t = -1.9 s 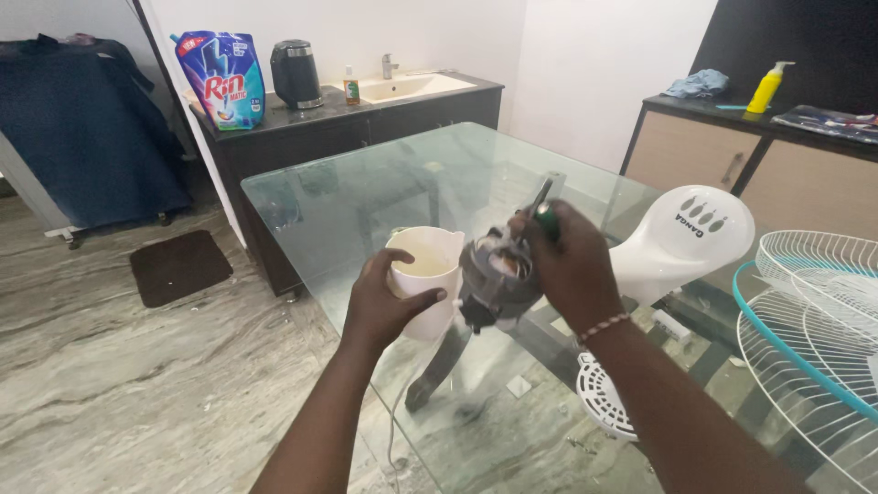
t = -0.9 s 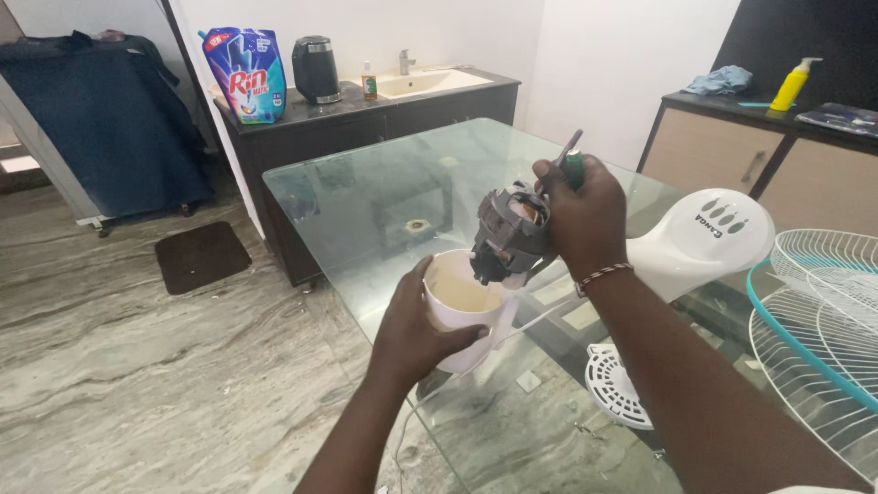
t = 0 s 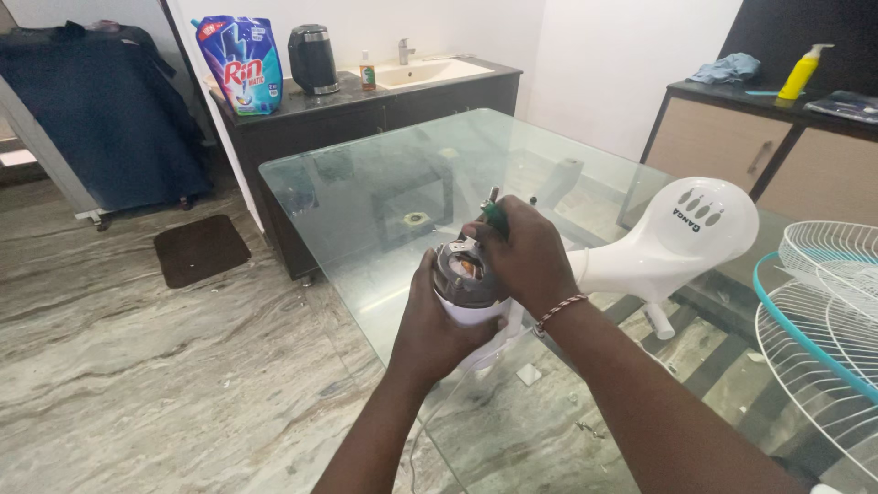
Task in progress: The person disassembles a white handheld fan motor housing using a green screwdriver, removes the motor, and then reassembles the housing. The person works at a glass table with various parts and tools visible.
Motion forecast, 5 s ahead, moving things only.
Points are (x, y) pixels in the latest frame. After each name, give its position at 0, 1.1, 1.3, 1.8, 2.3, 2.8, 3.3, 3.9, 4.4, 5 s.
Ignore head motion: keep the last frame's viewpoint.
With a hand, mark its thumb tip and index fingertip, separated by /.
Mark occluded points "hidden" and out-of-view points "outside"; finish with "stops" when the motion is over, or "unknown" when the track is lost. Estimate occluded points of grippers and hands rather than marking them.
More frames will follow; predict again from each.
white plastic motor housing cup: (476, 327) (480, 326) (482, 324) (464, 289) (457, 288) (469, 285) (462, 291) (476, 303) (481, 306) (480, 344)
grey metal fan motor: (465, 276) (475, 291) (476, 289) (459, 272) (454, 268) (464, 268) (460, 275) (474, 290) (478, 291) hidden
white Ganga fan stand: (665, 250) (675, 245) (672, 247) (646, 244) (640, 240) (669, 245) (656, 238) (648, 239) (677, 222) (662, 252)
round white perforated motor cover: (636, 373) (636, 373) (636, 373) (636, 373) (636, 373) (636, 373) (636, 373) (632, 356) (500, 211) (462, 288)
green screwdriver: (495, 217) (484, 255) (518, 243) (525, 332) (485, 358) (481, 361) (588, 317) (635, 335) (541, 187) (486, 240)
left hand: (507, 324)/(429, 250) (508, 317)/(462, 243) (505, 317)/(455, 238) (483, 297)/(411, 222) (479, 337)/(421, 280) (486, 349)/(431, 294) (499, 355)/(428, 301) (504, 356)/(439, 297) (502, 363)/(434, 294) (480, 311)/(461, 259)
right hand: (466, 227)/(492, 228) (467, 271)/(479, 262) (491, 250)/(498, 241) (514, 338)/(521, 311) (483, 367)/(482, 342) (481, 378)/(483, 356) (591, 346)/(594, 311) (633, 362)/(633, 330) (513, 217)/(549, 219) (469, 282)/(511, 270)

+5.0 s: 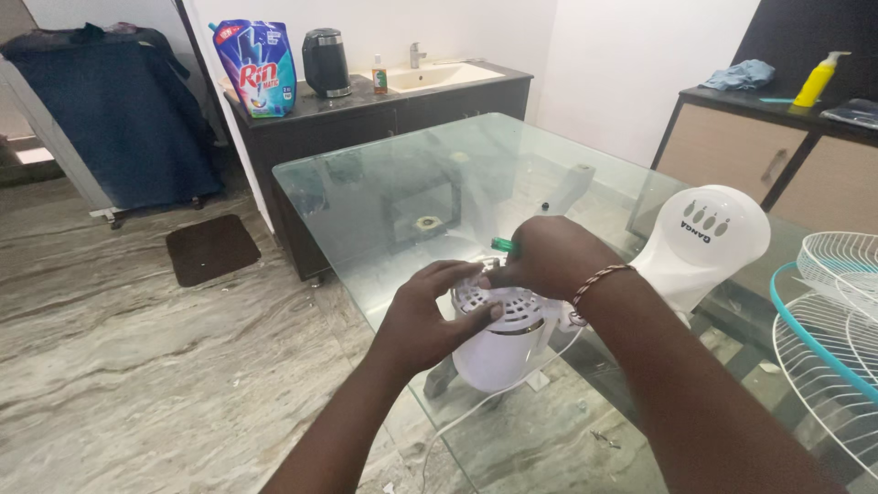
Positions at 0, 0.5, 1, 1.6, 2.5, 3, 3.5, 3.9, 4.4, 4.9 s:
white plastic motor housing cup: (499, 350) (497, 357) (498, 360) (497, 355) (497, 336) (497, 335) (487, 334) (500, 322) (423, 265) (422, 270)
grey metal fan motor: hidden hidden hidden hidden hidden hidden (497, 278) (516, 257) (526, 247) (494, 331)
white Ganga fan stand: (686, 261) (690, 256) (687, 260) (682, 256) (684, 250) (690, 252) (698, 244) (706, 242) (718, 244) (685, 260)
round white perforated motor cover: (499, 299) (497, 301) (510, 299) (512, 292) (505, 276) (509, 266) (513, 234) (532, 205) (557, 192) (503, 279)
green screwdriver: (505, 246) (515, 250) (555, 252) (526, 247) (519, 252) (531, 220) (567, 170) (602, 147) (627, 139) (544, 230)
left hand: (500, 317)/(480, 264) (506, 338)/(461, 250) (502, 339)/(465, 256) (498, 337)/(471, 260) (508, 355)/(468, 272) (507, 358)/(471, 273) (501, 363)/(475, 290) (517, 353)/(484, 279) (455, 286)/(389, 245) (428, 308)/(373, 251)
right hand: (488, 287)/(530, 275) (498, 284)/(524, 270) (521, 278)/(532, 259) (499, 269)/(500, 254) (492, 280)/(492, 258) (505, 231)/(508, 228) (530, 177)/(528, 181) (559, 145)/(555, 155) (583, 134)/(576, 142) (510, 235)/(508, 235)

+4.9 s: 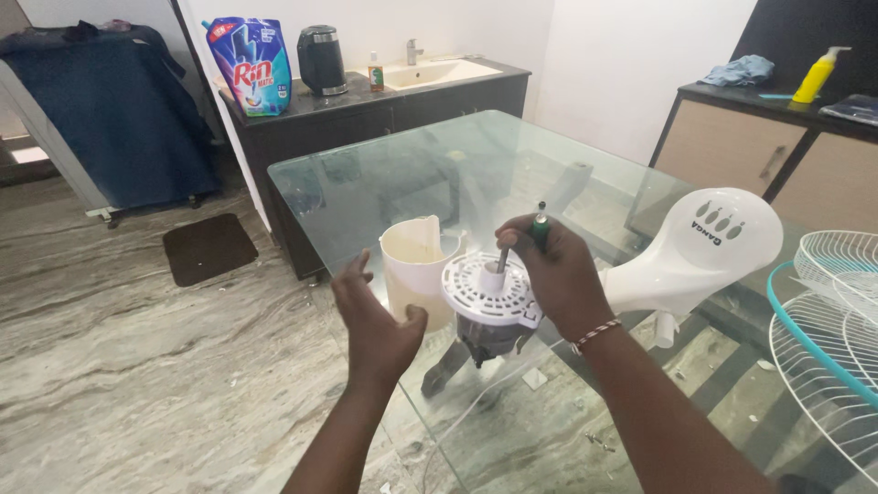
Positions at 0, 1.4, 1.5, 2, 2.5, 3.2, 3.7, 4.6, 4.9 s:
white Ganga fan stand: (683, 261) (673, 263) (676, 263) (683, 268) (691, 269) (663, 252) (666, 266) (662, 264) (660, 262)
round white perforated motor cover: (491, 288) (493, 322) (493, 323) (500, 342) (503, 351) (501, 325) (497, 327) (498, 319) (498, 320)
green screwdriver: (540, 231) (523, 290) (520, 300) (532, 314) (538, 325) (533, 325) (530, 336) (534, 331) (536, 331)
left hand: (423, 310)/(367, 253) (529, 363)/(465, 290) (530, 368)/(464, 294) (536, 400)/(469, 303) (531, 413)/(456, 305) (512, 357)/(473, 284) (509, 354)/(484, 291) (508, 351)/(472, 278) (508, 352)/(476, 285)
right hand: (506, 236)/(503, 236) (488, 305)/(491, 296) (491, 324)/(494, 301) (504, 353)/(501, 319) (516, 374)/(500, 330) (507, 346)/(502, 311) (508, 345)/(502, 311) (508, 339)/(504, 304) (510, 338)/(503, 305)

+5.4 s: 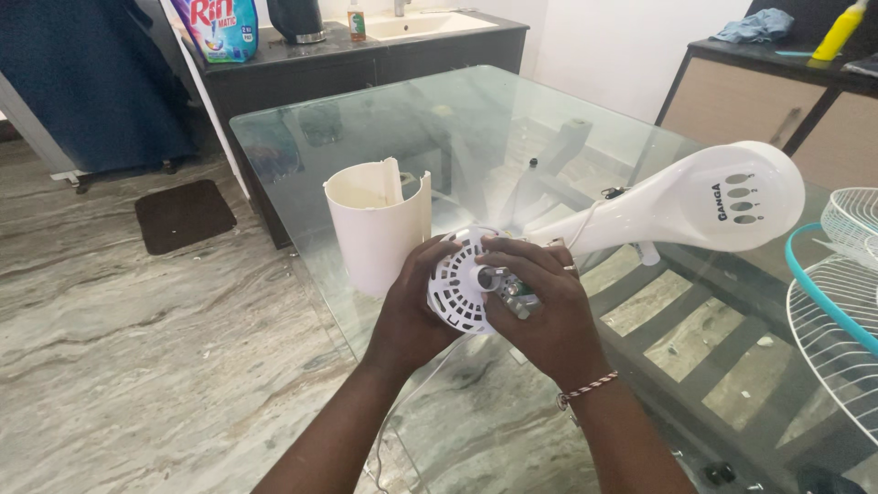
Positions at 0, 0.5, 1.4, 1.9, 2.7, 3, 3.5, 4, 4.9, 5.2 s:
green screwdriver: (517, 292) (517, 290) (519, 287) (519, 283) (517, 285) (518, 287) (521, 285) (521, 284) (522, 285) (553, 289)
right hand: (490, 299)/(483, 260) (489, 297)/(482, 256) (477, 297)/(485, 255) (479, 294)/(486, 249) (479, 293)/(485, 250) (479, 293)/(484, 251) (477, 293)/(485, 250) (477, 294)/(485, 250) (476, 293)/(486, 250) (524, 295)/(534, 252)

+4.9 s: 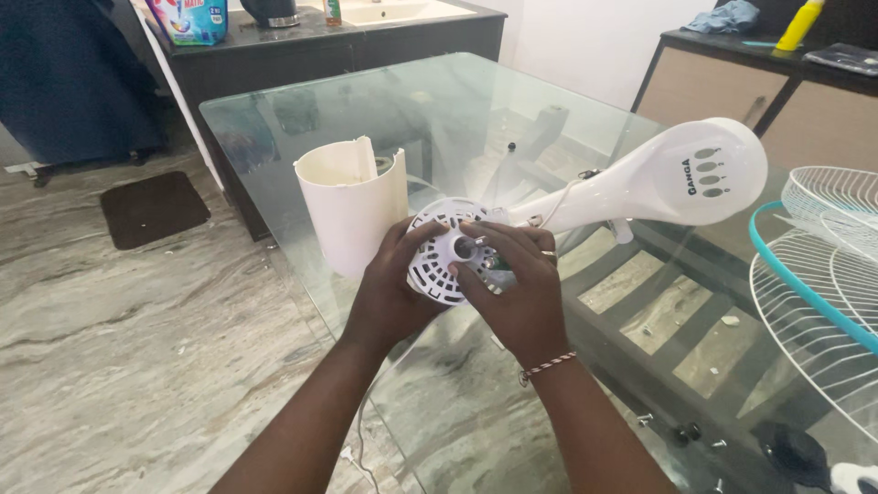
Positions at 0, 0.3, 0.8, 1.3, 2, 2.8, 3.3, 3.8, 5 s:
white Ganga fan stand: (641, 182) (644, 191) (645, 203) (640, 205) (640, 186) (645, 186) stops
green screwdriver: (499, 262) (530, 265) (632, 311) (600, 369) (590, 307) (456, 221) (452, 240) (439, 236) (454, 266)
right hand: (455, 271)/(464, 228) (502, 272)/(511, 228) (600, 297)/(603, 320) (554, 393)/(579, 363) (530, 305)/(557, 278) (437, 247)/(452, 199) (435, 256)/(442, 215) (432, 243)/(429, 214) (446, 270)/(442, 256)

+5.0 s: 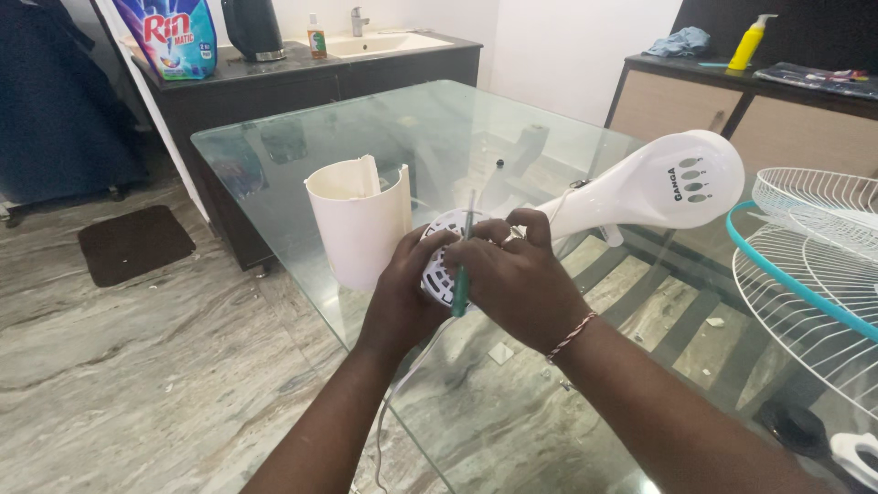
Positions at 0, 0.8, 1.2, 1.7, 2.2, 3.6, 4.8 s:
right hand: (455, 273)/(453, 259) (456, 260)/(452, 243) (453, 267)/(453, 256) (464, 258)/(458, 243) (468, 252)/(461, 248) (455, 264)/(465, 249) (450, 264)/(452, 250)

